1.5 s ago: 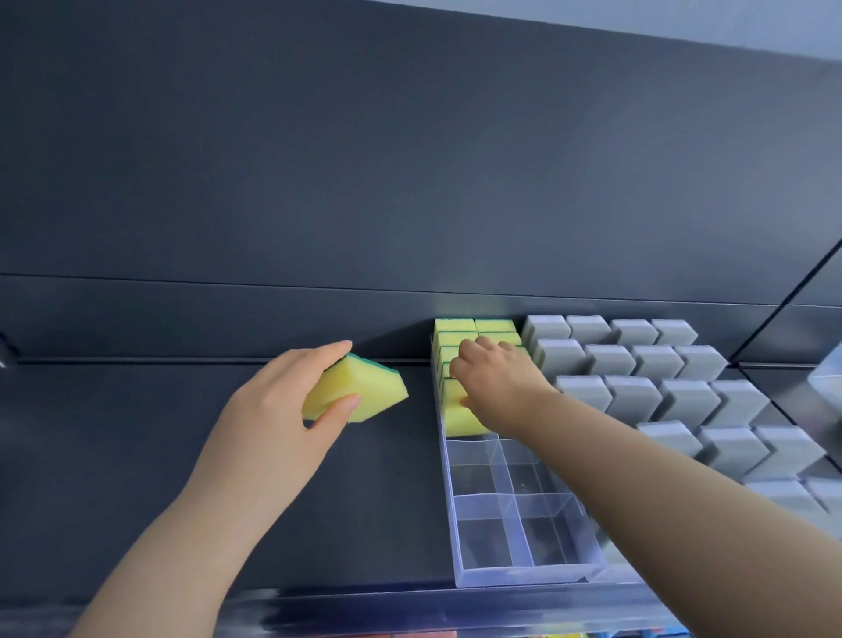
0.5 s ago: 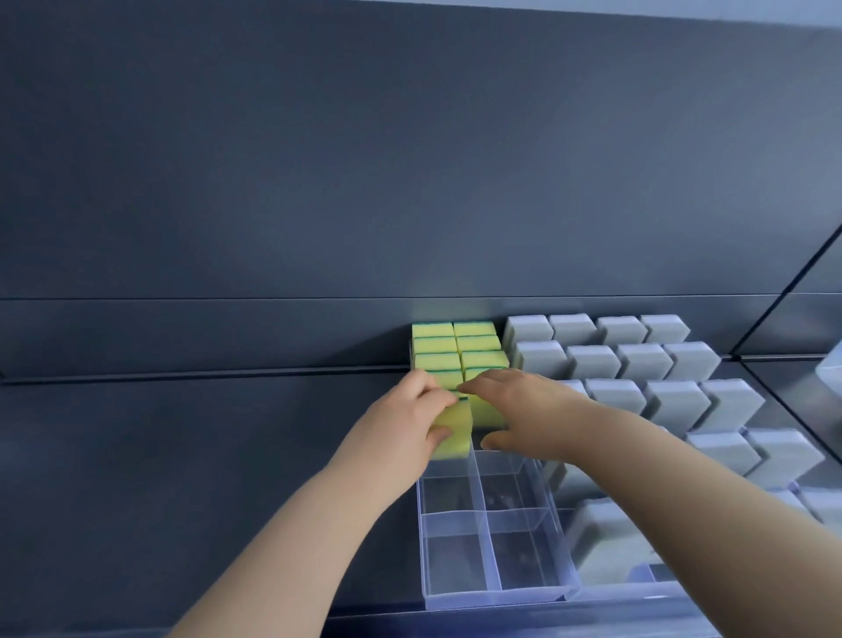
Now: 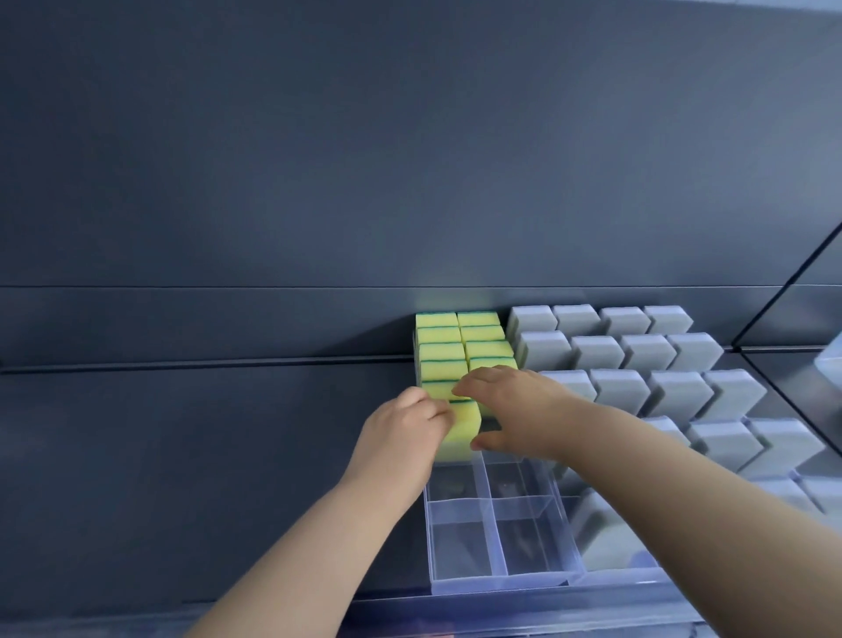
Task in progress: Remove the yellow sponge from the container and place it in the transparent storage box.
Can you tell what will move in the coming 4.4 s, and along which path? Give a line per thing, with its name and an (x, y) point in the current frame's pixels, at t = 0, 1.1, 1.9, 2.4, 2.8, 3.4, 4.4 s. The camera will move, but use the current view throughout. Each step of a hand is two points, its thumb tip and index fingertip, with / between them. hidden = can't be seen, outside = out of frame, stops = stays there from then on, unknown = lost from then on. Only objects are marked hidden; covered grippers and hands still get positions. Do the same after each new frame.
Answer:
left hand: (424, 466)/(451, 434) outside outside outside outside outside outside
right hand: (463, 434)/(442, 380) outside outside outside outside outside outside

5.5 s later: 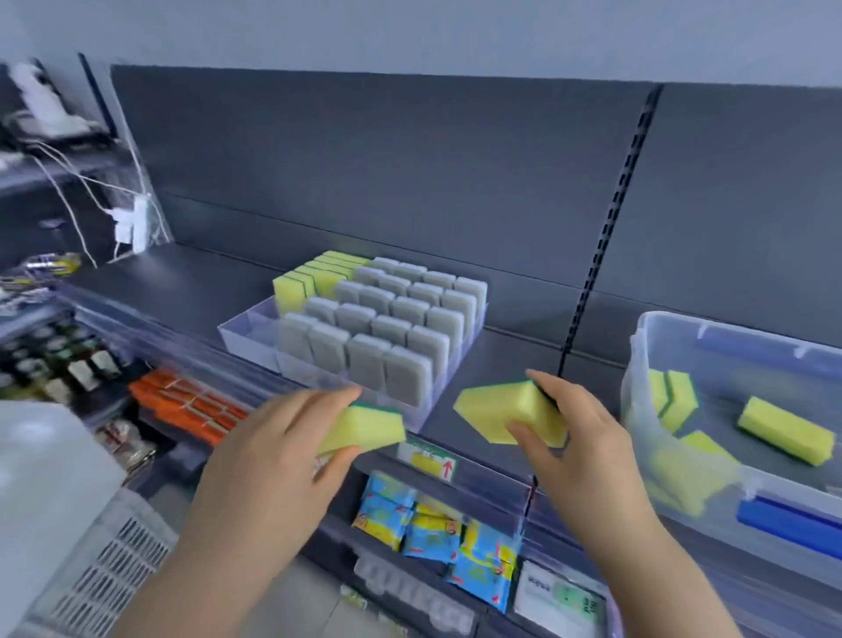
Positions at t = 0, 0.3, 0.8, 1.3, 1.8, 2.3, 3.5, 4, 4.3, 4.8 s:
yellow sponge with green scouring side: (510, 412) (381, 359) (307, 235) (302, 245) (302, 257) (303, 267) stops
yellow sponge with green scouring side: (360, 429) (234, 423) (197, 274) (228, 255) (248, 246) (242, 240) (239, 218) (305, 274) (311, 282) (310, 294)
left hand: (350, 463)/(356, 395) (227, 453)/(226, 389) (187, 278)/(183, 246) (215, 268)/(216, 241) (236, 255)/(242, 231) (230, 249)/(236, 225) (231, 220)/(245, 196) (309, 267)/(326, 248) (310, 276)/(334, 257) (310, 284)/(307, 282)
right hand: (513, 429)/(521, 372) (393, 375)/(395, 329) (319, 248)/(322, 216) (311, 260)/(319, 236) (314, 258)/(326, 241) (313, 268)/(321, 255) (318, 265)/(327, 251) (312, 268)/(322, 257) (315, 269)/(325, 259) (317, 279)/(323, 265)

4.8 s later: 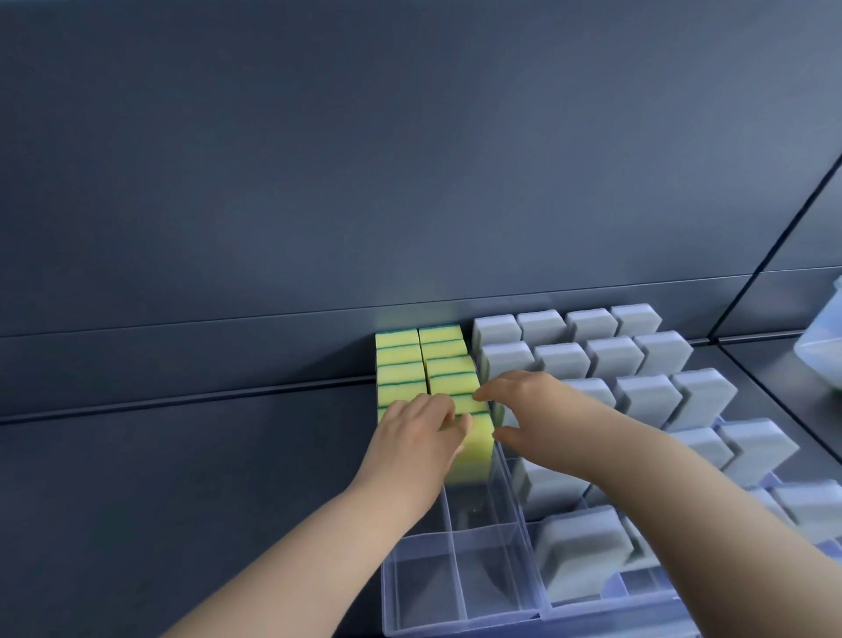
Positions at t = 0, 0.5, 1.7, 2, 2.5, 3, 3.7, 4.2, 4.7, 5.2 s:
left hand: (472, 429)/(454, 427) (396, 442)/(401, 441) outside outside outside outside outside outside outside outside
right hand: (492, 419)/(463, 383) (424, 446)/(429, 389) outside outside outside outside outside outside outside outside

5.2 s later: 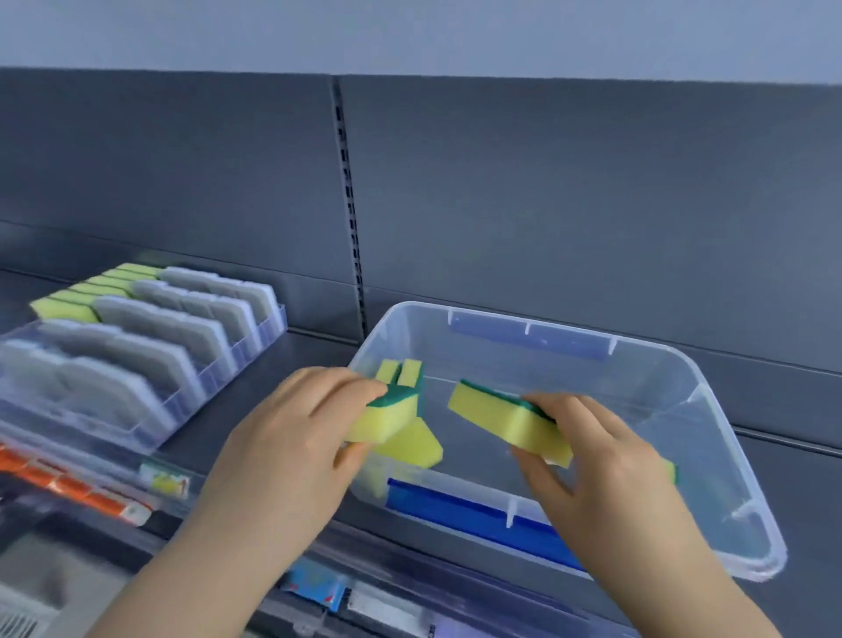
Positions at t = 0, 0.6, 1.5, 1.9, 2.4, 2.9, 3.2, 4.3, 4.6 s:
yellow sponge with green scouring side: (509, 421) outside outside outside outside outside (18, 316) (25, 314) (27, 313)
yellow sponge with green scouring side: (383, 413) outside outside outside outside outside outside (5, 320) (0, 330)
left hand: (358, 453)/(381, 393) outside outside outside outside outside outside outside outside/(3, 322)
right hand: (515, 454)/(519, 415) outside outside outside outside (4, 289)/(16, 270) (25, 318)/(36, 301) outside/(7, 282) outside/(8, 283)

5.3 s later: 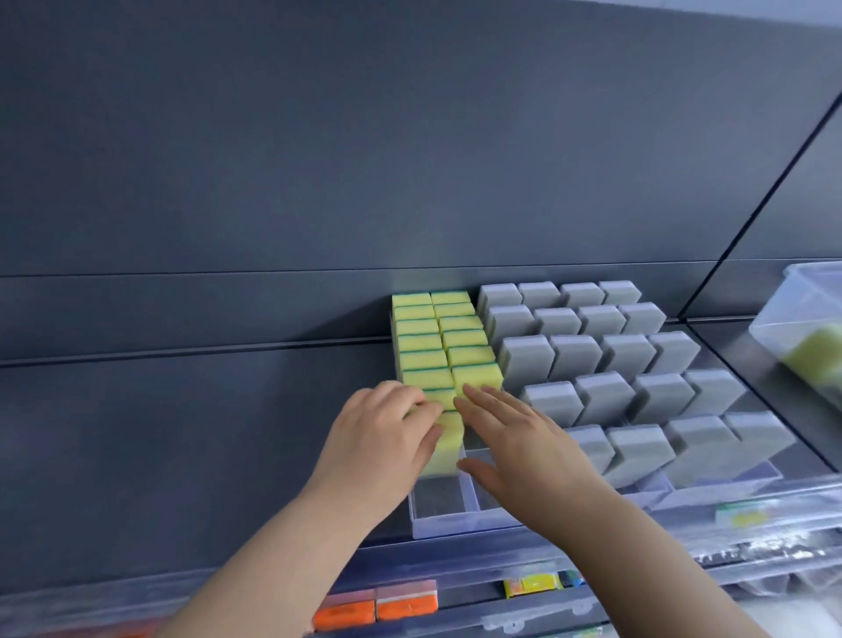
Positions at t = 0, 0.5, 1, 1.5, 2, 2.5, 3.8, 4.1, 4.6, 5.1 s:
left hand: (439, 425)/(437, 414) (841, 605)/(795, 557) outside outside outside outside outside outside outside outside
right hand: (462, 483)/(456, 411) outside outside outside outside outside outside outside outside outside

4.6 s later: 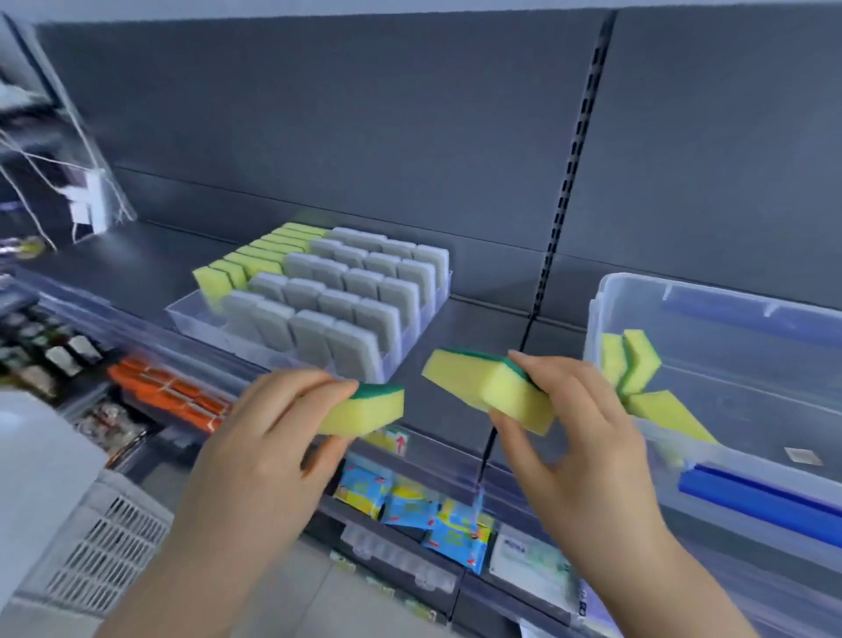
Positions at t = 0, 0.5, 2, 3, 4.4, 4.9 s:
yellow sponge with green scouring side: (488, 388) (145, 333) (172, 218) (157, 216) stops
yellow sponge with green scouring side: (362, 409) (140, 397) (167, 219) (177, 224) (235, 290) (235, 292)
left hand: (330, 418)/(341, 380) (121, 410)/(115, 375) (151, 216)/(168, 200) (162, 215)/(187, 199) (213, 269)/(236, 287) (189, 231)/(209, 230)
right hand: (504, 404)/(509, 355) (216, 359)/(229, 321) (232, 247)/(244, 229) (247, 236)/(256, 217) (248, 289)/(247, 274) (235, 262)/(247, 245)

